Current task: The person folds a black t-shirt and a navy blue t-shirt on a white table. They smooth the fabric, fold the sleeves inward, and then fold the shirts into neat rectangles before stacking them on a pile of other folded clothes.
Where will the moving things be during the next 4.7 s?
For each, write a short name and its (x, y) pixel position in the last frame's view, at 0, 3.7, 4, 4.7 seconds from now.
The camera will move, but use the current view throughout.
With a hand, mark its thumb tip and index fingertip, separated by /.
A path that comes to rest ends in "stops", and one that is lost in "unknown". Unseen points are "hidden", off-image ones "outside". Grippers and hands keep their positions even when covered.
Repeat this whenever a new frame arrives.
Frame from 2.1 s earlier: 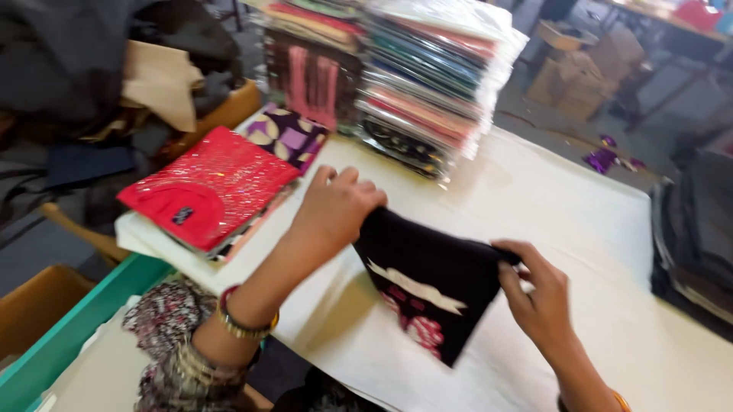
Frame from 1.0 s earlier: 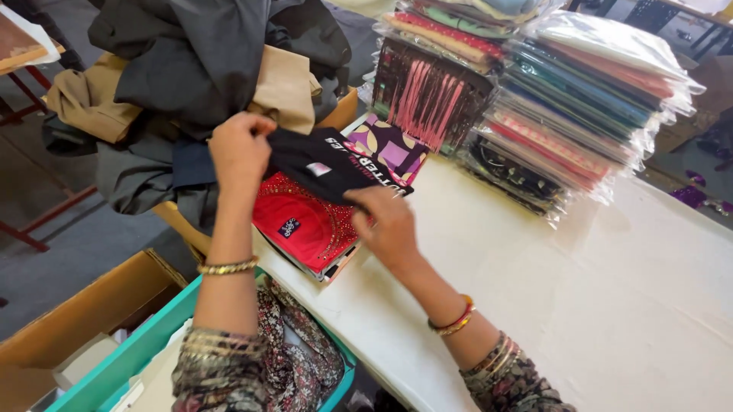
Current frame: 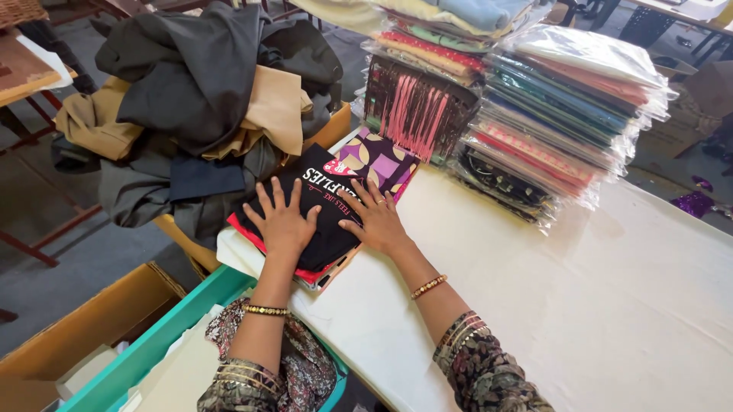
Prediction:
black butterfly-print t-shirt: (312, 206) (491, 293) stops
left hand: (318, 208)/(298, 180) outside outside/(650, 407) (506, 257)/(510, 255)

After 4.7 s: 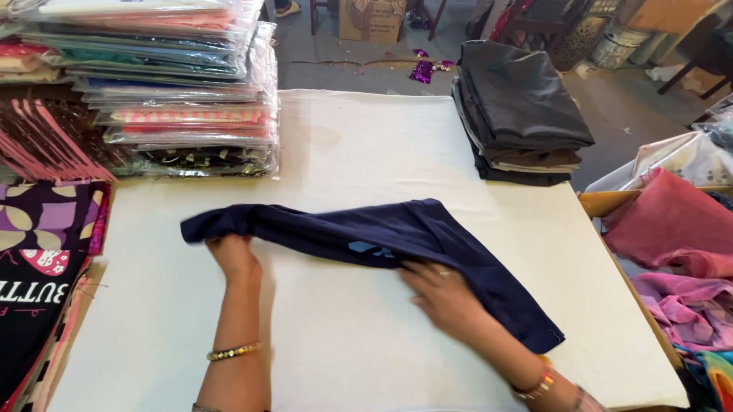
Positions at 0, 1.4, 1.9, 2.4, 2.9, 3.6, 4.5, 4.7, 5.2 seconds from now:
navy blue printed t-shirt: (395, 238) (367, 256) (366, 180) (367, 221) (366, 254) (362, 227) (359, 260) (364, 261) (369, 272)
left hand: (241, 215)/(244, 211) (50, 285)/(85, 265) (132, 82)/(152, 95) (175, 307)/(196, 283) (210, 348)/(229, 333) (230, 280)/(237, 245) (256, 204)/(242, 186) (221, 192)/(223, 175) (212, 190)/(223, 165)
right hand: (410, 304)/(397, 275) (656, 226)/(670, 229) (571, 128)/(574, 100) (580, 265)/(581, 254) (545, 291)/(540, 284) (523, 265)/(520, 238) (448, 187)/(451, 172) (452, 196)/(455, 186) (453, 228)/(441, 209)

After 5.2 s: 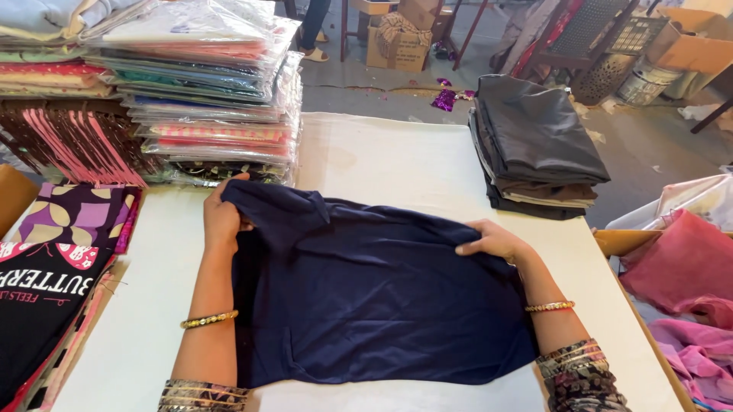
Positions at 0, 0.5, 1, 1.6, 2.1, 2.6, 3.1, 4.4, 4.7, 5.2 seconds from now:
navy blue printed t-shirt: (378, 292) (382, 264) (386, 151) (382, 274) (371, 252) stops
left hand: (236, 201)/(249, 179) (209, 115)/(228, 99) (163, 102)/(173, 81) (163, 347)/(185, 331) (330, 265)/(349, 240) (313, 250)/(307, 220) (317, 240)/(311, 212) (335, 249)/(327, 208) (305, 283)/(293, 247) (353, 322)/(356, 278)
right hand: (463, 254)/(453, 234) (527, 212)/(525, 176) (645, 174)/(639, 168) (563, 367)/(558, 355) (412, 316)/(405, 276) (488, 261)/(506, 234) (465, 245)/(477, 221) (405, 272)/(400, 240) (447, 301)/(449, 266) (415, 336)/(409, 290)

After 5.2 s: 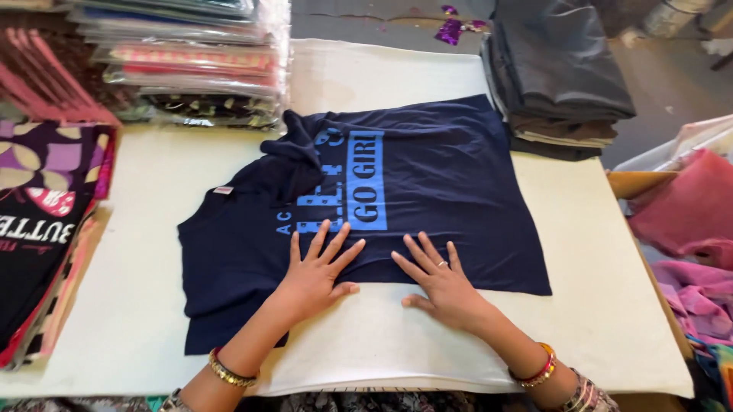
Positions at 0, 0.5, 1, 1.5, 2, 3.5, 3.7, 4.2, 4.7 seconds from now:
left hand: (348, 281)/(350, 235) (282, 328)/(276, 309) (276, 342)/(265, 324) (273, 348)/(261, 343) (287, 251)/(277, 212) (212, 362)/(186, 314) (220, 359)/(204, 323) (212, 258)/(188, 225) (217, 214)/(203, 181)
right hand: (412, 293)/(407, 247) (509, 300)/(512, 285) (517, 290)/(518, 282) (513, 289)/(519, 275) (442, 243)/(441, 205) (474, 225)/(481, 195) (465, 225)/(472, 193) (502, 209)/(520, 185) (500, 220)/(516, 191)

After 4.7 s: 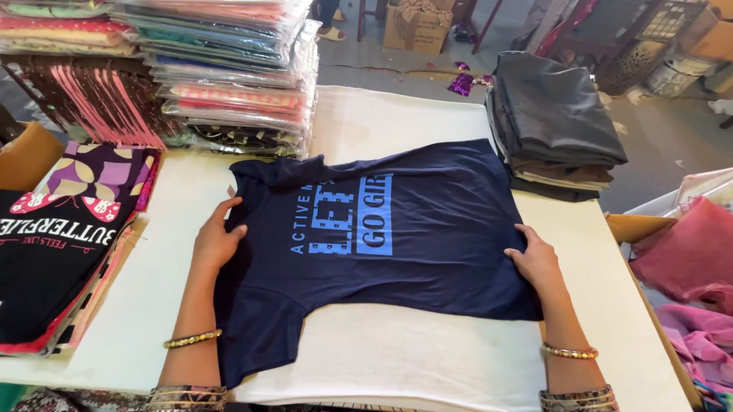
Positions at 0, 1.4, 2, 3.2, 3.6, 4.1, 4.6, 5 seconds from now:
navy blue printed t-shirt: (376, 235) (363, 285) (364, 289) (368, 287) (368, 287) (368, 287) (368, 287) (375, 287)
left hand: (246, 230)/(236, 199) (272, 189)/(258, 180) (246, 170)/(240, 171) (366, 244)/(369, 210) (281, 208)/(263, 181) (288, 240)/(280, 210) (245, 214)/(219, 203) (233, 219)/(221, 212)
right hand: (506, 250)/(521, 224) (489, 208)/(493, 191) (502, 199)/(509, 198) (390, 271)/(391, 233) (492, 215)/(513, 196) (456, 244)/(463, 213) (502, 226)/(521, 213) (507, 237)/(520, 216)

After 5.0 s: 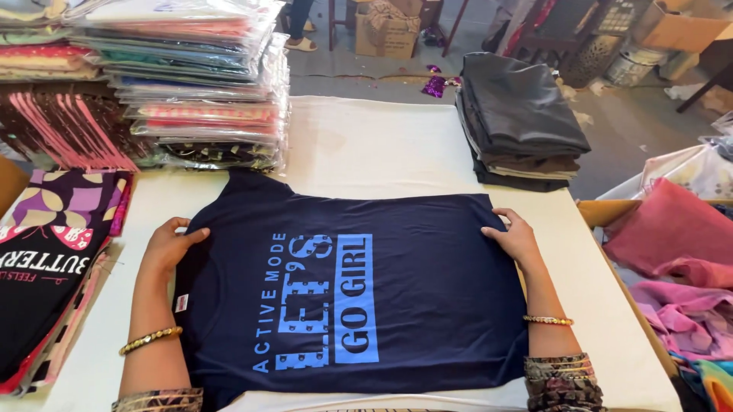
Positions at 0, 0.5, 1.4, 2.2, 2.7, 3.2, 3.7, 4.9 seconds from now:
navy blue printed t-shirt: (355, 292) (346, 290) (355, 190) (357, 258) stops
left hand: (209, 234)/(196, 229) (192, 222)/(195, 207) (154, 195)/(157, 182) (180, 353)/(175, 344) (254, 269)/(265, 248) (237, 253)/(226, 247) (296, 308)/(302, 279) (337, 356)/(341, 302)
right hand: (483, 231)/(495, 210) (497, 230)/(495, 213) (559, 220)/(552, 211) (539, 322)/(534, 309) (457, 292)/(447, 259) (462, 282)/(457, 253) (421, 323)/(412, 283) (398, 360)/(381, 310)

